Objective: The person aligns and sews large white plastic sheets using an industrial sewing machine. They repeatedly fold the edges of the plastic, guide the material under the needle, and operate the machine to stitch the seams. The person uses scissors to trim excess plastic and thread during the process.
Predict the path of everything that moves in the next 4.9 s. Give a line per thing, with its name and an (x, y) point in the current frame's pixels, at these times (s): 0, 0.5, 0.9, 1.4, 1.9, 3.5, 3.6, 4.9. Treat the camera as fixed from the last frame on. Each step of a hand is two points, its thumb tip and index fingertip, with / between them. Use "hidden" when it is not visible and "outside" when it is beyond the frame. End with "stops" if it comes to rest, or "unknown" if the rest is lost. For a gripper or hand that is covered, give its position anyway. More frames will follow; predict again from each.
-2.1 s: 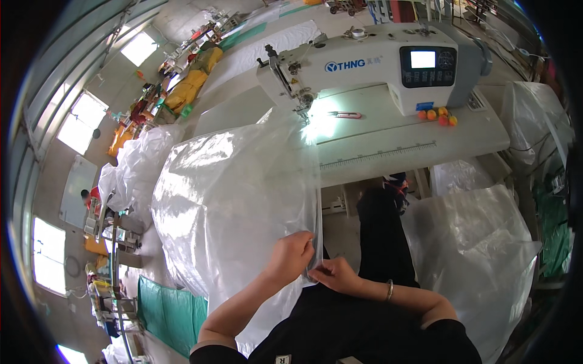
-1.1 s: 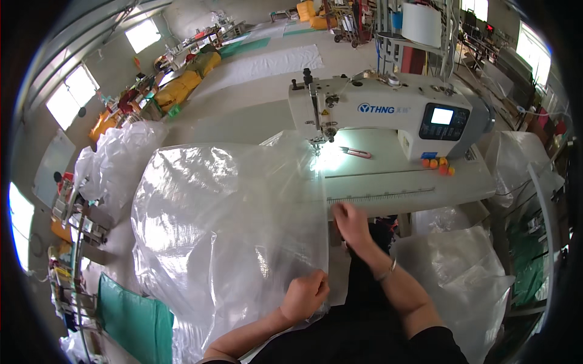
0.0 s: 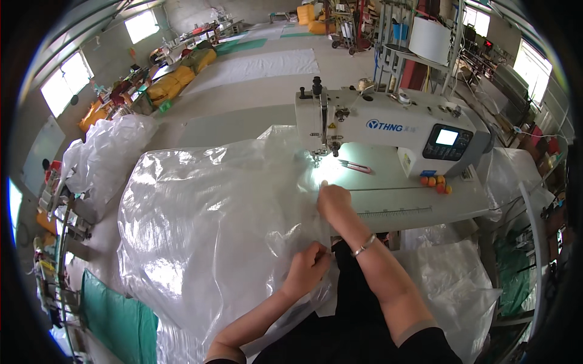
large translucent white plastic sheet: (223, 233) (226, 236) (224, 224) (225, 218) (222, 219) (235, 241) (235, 239) (241, 243)
left hand: (328, 258)/(326, 255) (318, 234)/(324, 222) (313, 207)/(319, 198) (313, 176)/(314, 174) (278, 252)/(282, 233) (302, 281)/(296, 268) (299, 277)/(293, 263) (318, 293)/(319, 294)
right hand: (324, 197)/(326, 191) (322, 249)/(324, 235) (317, 226)/(321, 206) (318, 194)/(319, 186) (304, 239)/(301, 227) (344, 302)/(345, 304) (345, 302)/(345, 304) (337, 281)/(336, 275)

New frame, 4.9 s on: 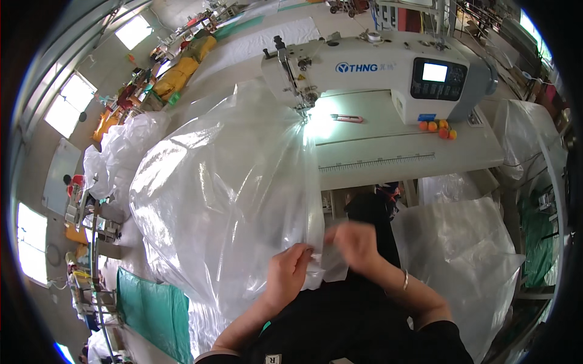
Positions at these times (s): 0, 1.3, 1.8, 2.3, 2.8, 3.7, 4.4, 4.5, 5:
large translucent white plastic sheet: (230, 202) (219, 178) (221, 187) (219, 182) (218, 184) (219, 184) (213, 175) (213, 175) (208, 176)
left hand: (309, 249)/(311, 251) (298, 221)/(296, 221) (323, 181)/(324, 171) (310, 163)/(312, 154) (312, 159)/(308, 136) (317, 176)/(322, 164) (297, 139)/(304, 134) (295, 134)/(303, 130) (312, 149)/(311, 137)
right hand: (328, 236)/(328, 230) (309, 151)/(314, 139) (328, 196)/(328, 180) (317, 190)/(315, 176) (326, 197)/(327, 181) (330, 183)/(330, 177) (311, 155)/(313, 146) (309, 152)/(312, 143) (322, 114)/(322, 121)

